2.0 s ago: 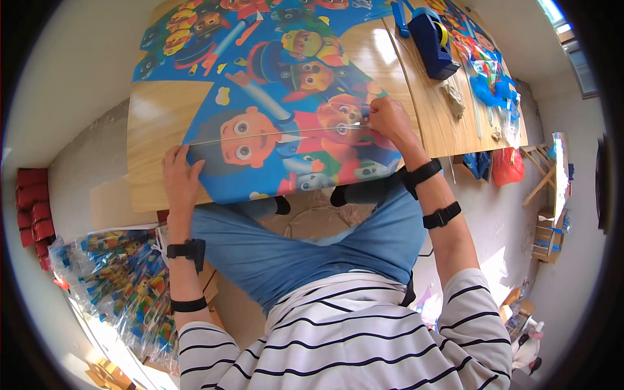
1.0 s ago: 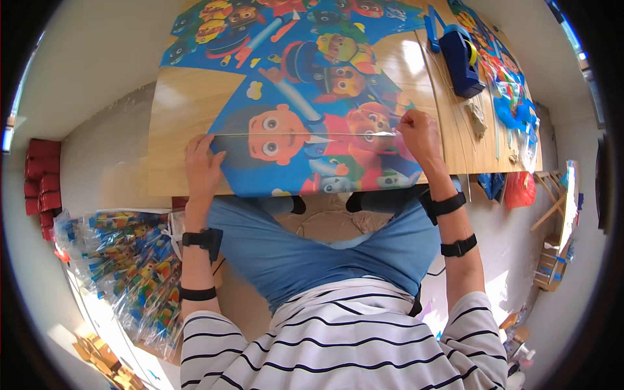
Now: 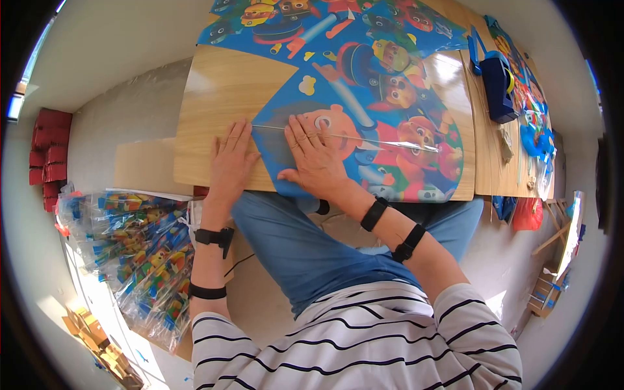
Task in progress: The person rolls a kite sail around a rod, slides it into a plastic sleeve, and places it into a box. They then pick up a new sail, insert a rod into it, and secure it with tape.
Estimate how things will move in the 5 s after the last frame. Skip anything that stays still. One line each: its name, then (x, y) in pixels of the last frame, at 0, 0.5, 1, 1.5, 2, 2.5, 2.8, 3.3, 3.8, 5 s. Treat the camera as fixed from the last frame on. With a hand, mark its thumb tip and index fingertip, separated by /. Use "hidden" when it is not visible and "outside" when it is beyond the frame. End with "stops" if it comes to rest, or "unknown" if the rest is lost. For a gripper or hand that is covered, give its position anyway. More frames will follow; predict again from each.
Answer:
left hand: (253, 154)/(249, 125) (303, 158)/(302, 123) (335, 166)/(344, 132) (336, 165)/(344, 131) (334, 165)/(341, 132) (342, 167)/(348, 133) (302, 162)/(294, 123) (272, 153)/(261, 119) (300, 149)/(299, 137) (286, 127)/(286, 127)
right hand: (281, 177)/(289, 129) (344, 179)/(365, 132) (352, 181)/(372, 138) (392, 182)/(416, 147) (431, 169)/(455, 151) (341, 175)/(355, 134) (358, 178)/(373, 135) (405, 176)/(428, 144) (389, 153)/(386, 142) (403, 143)/(404, 143)

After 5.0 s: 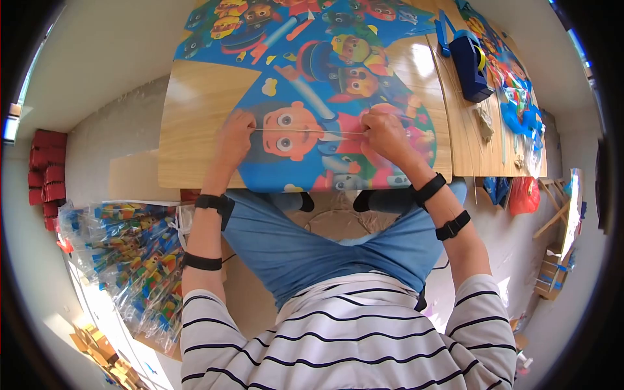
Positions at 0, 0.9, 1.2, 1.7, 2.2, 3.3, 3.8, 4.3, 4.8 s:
thin kite rod: (327, 132) (332, 132) (330, 131) (327, 131) (325, 130) (264, 132) (267, 131) (261, 133) (259, 134)
left hand: (251, 127)/(250, 127) (259, 183)/(256, 185) (263, 187)/(263, 184) (232, 140)/(231, 143) (234, 139)/(230, 139) (189, 130)/(185, 126) stops
right hand: (366, 130)/(367, 130) (422, 131)/(425, 130) (408, 134)/(412, 134) (413, 133)/(414, 132) (416, 131)/(417, 132) (211, 129)/(213, 121) (213, 125)/(217, 117) (210, 128)/(211, 119) (206, 127)/(207, 119)

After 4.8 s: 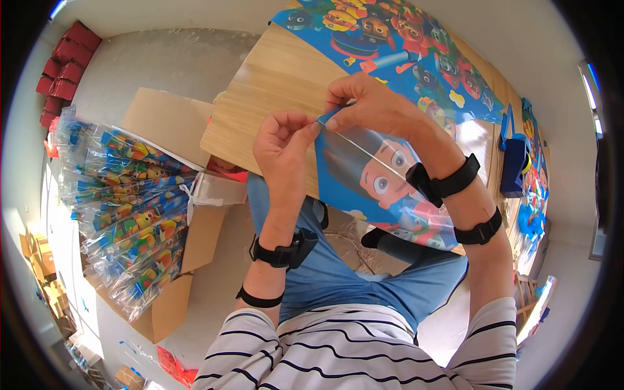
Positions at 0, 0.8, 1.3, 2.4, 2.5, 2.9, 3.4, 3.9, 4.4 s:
blue cartoon-printed kite sail: (417, 187) (421, 193) (456, 195) hidden hidden (447, 255) (423, 231) (407, 215) (412, 214)
thin kite rod: (388, 167) (390, 172) (390, 137) hidden hidden hidden hidden hidden hidden
left hand: (312, 124)/(304, 115) (308, 131)/(305, 110) (385, 121)/(388, 123) unknown
right hand: (332, 126)/(334, 118) (323, 125)/(328, 121) (410, 194)/(413, 171) unknown

